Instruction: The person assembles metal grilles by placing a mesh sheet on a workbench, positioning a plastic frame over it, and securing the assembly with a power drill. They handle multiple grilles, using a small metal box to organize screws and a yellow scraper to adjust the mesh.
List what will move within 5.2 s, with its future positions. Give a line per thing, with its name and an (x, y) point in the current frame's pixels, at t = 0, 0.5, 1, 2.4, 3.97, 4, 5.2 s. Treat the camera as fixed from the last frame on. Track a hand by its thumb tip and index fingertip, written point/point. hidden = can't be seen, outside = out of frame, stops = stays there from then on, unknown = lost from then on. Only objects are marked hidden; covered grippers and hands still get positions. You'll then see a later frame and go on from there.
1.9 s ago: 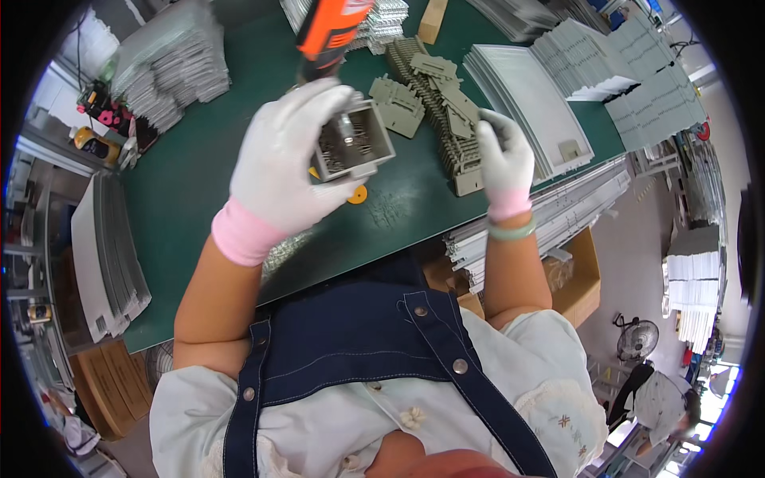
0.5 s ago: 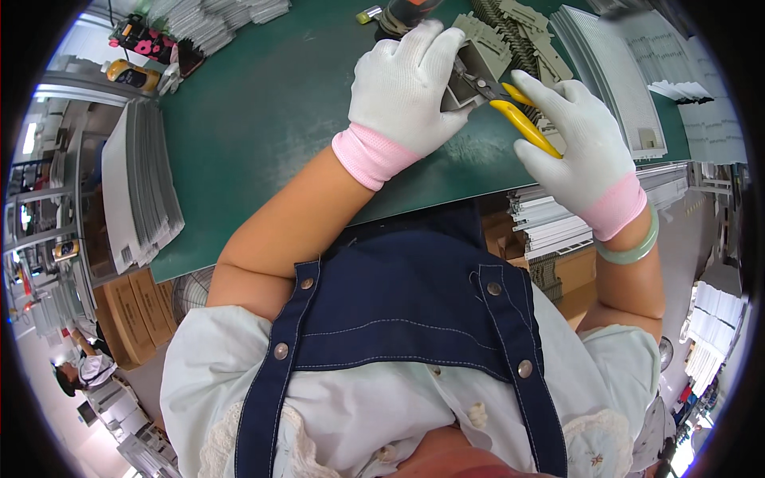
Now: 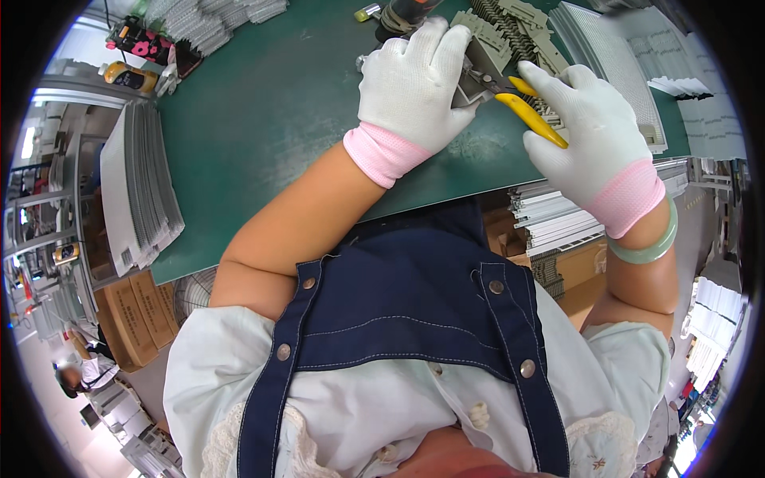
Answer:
orange power screwdriver with gray screw hopper: (452, 55) (460, 56) (450, 53) (479, 64) (398, 63) (397, 71) (408, 58)
yellow-handled pliers: (508, 96) (507, 98) (518, 103) hidden (471, 169) stops
left hand: (470, 98)/(463, 33) (467, 96)/(462, 34) (465, 100)/(461, 38) (471, 199)/(499, 75) (419, 203)/(401, 68) (415, 204)/(394, 73) (421, 174)/(398, 53)
right hand: (546, 128)/(531, 65) (536, 123)/(521, 68) (532, 138)/(526, 81) outside (369, 12)/(367, 19) (366, 14)/(365, 21) outside

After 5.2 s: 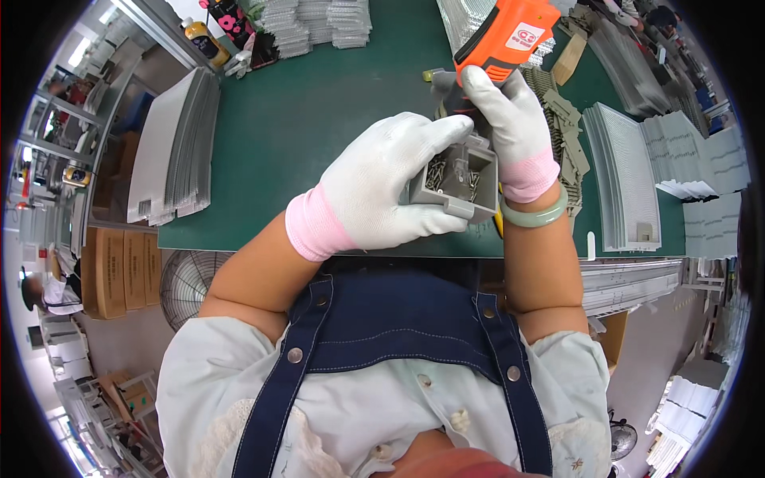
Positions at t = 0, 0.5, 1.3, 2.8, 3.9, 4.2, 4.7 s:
orange power screwdriver with gray screw hopper: (470, 134) (469, 123) (471, 141) (472, 126) (473, 142) (477, 118) (487, 110)
left hand: (455, 222)/(466, 129) (452, 219)/(457, 114) (447, 242)/(465, 130) (453, 211)/(470, 120) (453, 213)/(466, 122) (461, 206)/(469, 105) (471, 193)/(486, 102)
right hand: (463, 68)/(460, 68) (459, 63)/(451, 65) (461, 74)/(458, 66) (504, 134)/(526, 93) (463, 199)/(488, 150) (474, 184)/(497, 134) (508, 154)/(482, 137)

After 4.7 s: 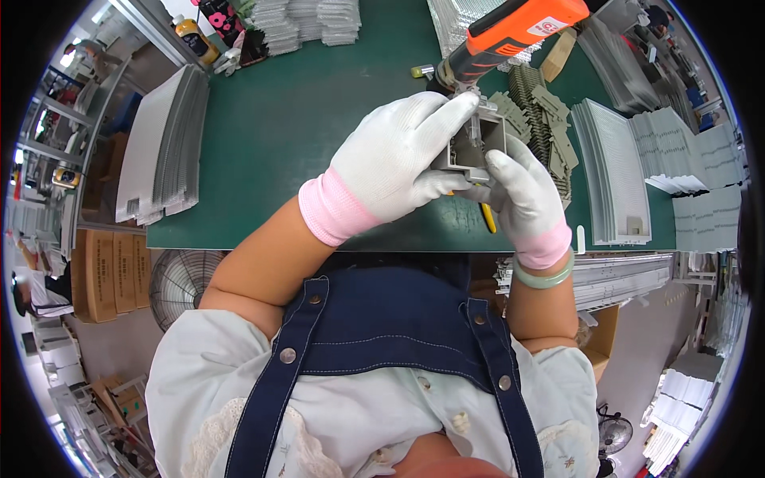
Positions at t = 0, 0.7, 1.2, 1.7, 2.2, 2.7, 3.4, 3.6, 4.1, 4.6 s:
orange power screwdriver with gray screw hopper: (476, 103) (497, 104) (504, 97) (518, 121) (521, 121) (467, 106) (533, 15) (567, 58) hidden hidden
left hand: (461, 185)/(474, 94) (485, 188)/(503, 98) (493, 181)/(507, 79) (485, 218)/(488, 109) (464, 204)/(457, 101) (430, 167)/(413, 107) (312, 83)/(303, 44) (141, 140)/(130, 128) (122, 188)/(121, 181) (115, 194)/(114, 186)
right hand: (497, 146)/(471, 131) (500, 145)/(479, 140) (531, 127)/(491, 123) (545, 78)/(534, 68) (543, 75)/(532, 78) (477, 80)/(483, 68) unknown

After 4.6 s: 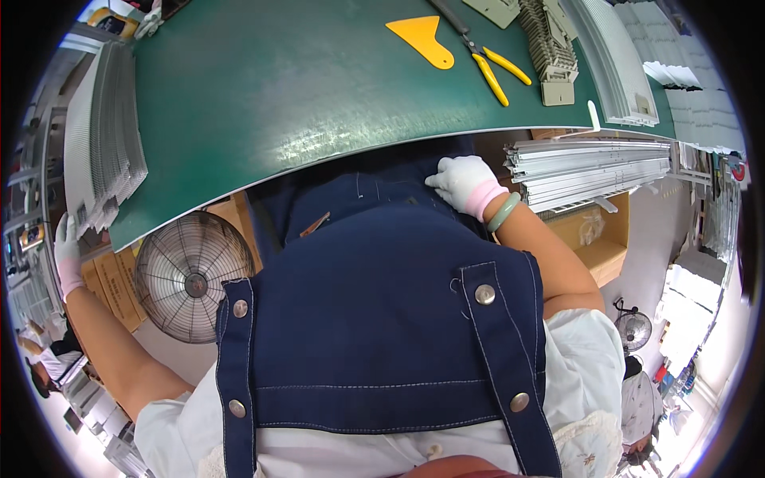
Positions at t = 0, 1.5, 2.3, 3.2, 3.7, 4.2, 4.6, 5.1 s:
yellow-handled pliers: (486, 60) (486, 60) (486, 60) (486, 60) (496, 90) (582, 62) (583, 79) (583, 79)
fine notched metal mesh sheet: (81, 141) (81, 131) (73, 149) hidden (280, 78) (331, 58) (341, 61) (341, 62)
yellow plastic scraper: (422, 38) (422, 38) (422, 38) (422, 38) (422, 38) (422, 38) (426, 22) (431, 20)
small black-handled mallet: (447, 14) (447, 14) (447, 14) (447, 14) (447, 14) (447, 14) outside outside
left hand: (69, 216)/(66, 210) (75, 208)/(72, 202) (59, 219)/(53, 211) (23, 225)/(25, 205) (254, 155)/(223, 120) (330, 124)/(312, 85) (330, 120)/(314, 86) unknown
right hand: (441, 191)/(433, 186) (428, 160)/(427, 157) (436, 180)/(430, 169) (436, 131)/(436, 117) (507, 98)/(515, 97) (575, 47)/(582, 40) (424, 37)/(435, 11) (429, 43)/(438, 13)

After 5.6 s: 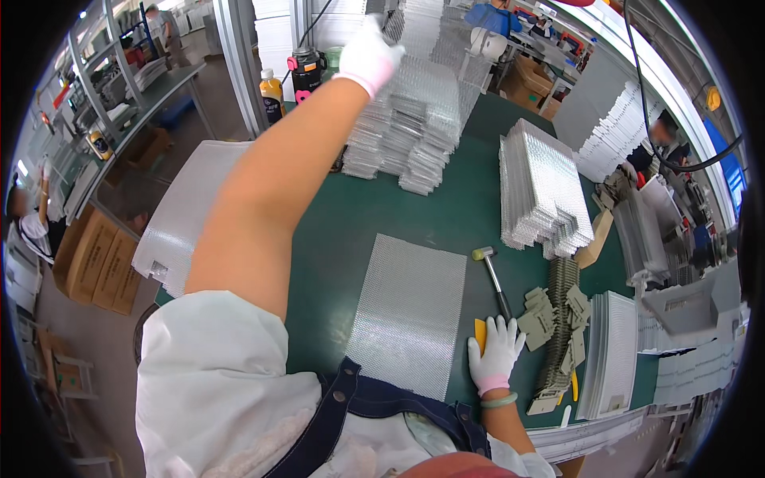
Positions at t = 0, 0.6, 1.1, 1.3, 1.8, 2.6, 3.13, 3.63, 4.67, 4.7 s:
coarse notched metal mesh sheet: (433, 66) (441, 183) (413, 327) (407, 323) stops
shiny coarse notched metal mesh sheet: (552, 182) (552, 182) (552, 182) (552, 182) (552, 182) (552, 182) (552, 182) (542, 170) (398, 279) (402, 296)
left hand: (399, 46)/(375, 20) (363, 152)/(364, 117) (377, 344)/(355, 312) (371, 344)/(351, 313) (371, 344)/(350, 313) (369, 344)/(374, 316) (365, 362)/(367, 323) (362, 367)/(364, 326) (400, 373)/(412, 346) (391, 379)/(403, 356)
right hand: (472, 342)/(493, 320) (519, 339)/(534, 314) (444, 360)/(471, 345) (436, 361)/(464, 344) (435, 361)/(461, 345) (430, 365)/(450, 336) (469, 295)/(482, 297) (550, 165)/(564, 178) (485, 365)/(520, 327) (505, 352)/(534, 314)

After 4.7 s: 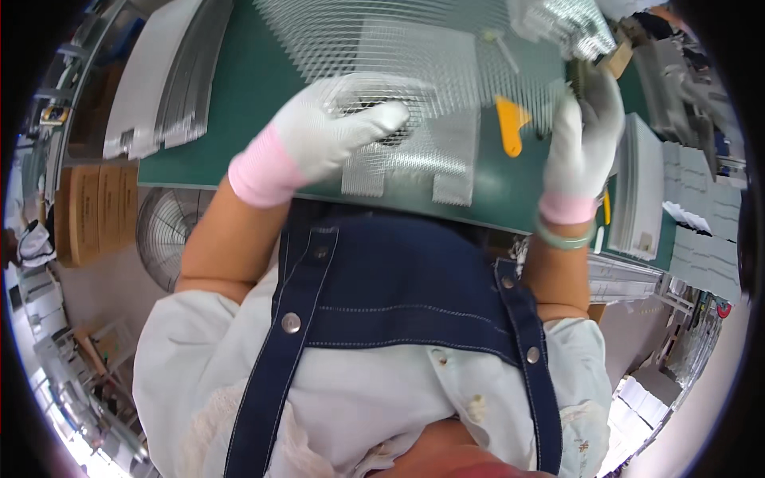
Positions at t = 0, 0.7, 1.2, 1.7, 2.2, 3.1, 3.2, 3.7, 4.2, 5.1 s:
shiny coarse notched metal mesh sheet: (406, 48) (415, 112) (415, 115) (415, 113) (414, 108) (413, 129) (413, 129) (408, 139) stops
gray-green plastic latch piece: hidden (563, 123) (563, 123) (563, 123) (563, 123) (566, 123) (574, 128) (406, 240) (399, 230) (398, 223)
left hand: (407, 114)/(418, 99) (379, 150)/(341, 124) (376, 154)/(343, 132) (379, 153)/(345, 122) (379, 183)/(372, 164) (354, 198)/(338, 187) (343, 191)/(336, 195) (372, 193)/(380, 197) (369, 198)/(380, 201) (380, 211)/(383, 212)
right hand: (547, 99)/(572, 69) (447, 142)/(489, 125) (445, 147)/(485, 133) (440, 148)/(475, 132) (429, 180)/(443, 165) (560, 114)/(575, 105) (573, 119)/(585, 111) (419, 232)/(414, 218) (413, 222)/(411, 207) (443, 204)/(431, 201)

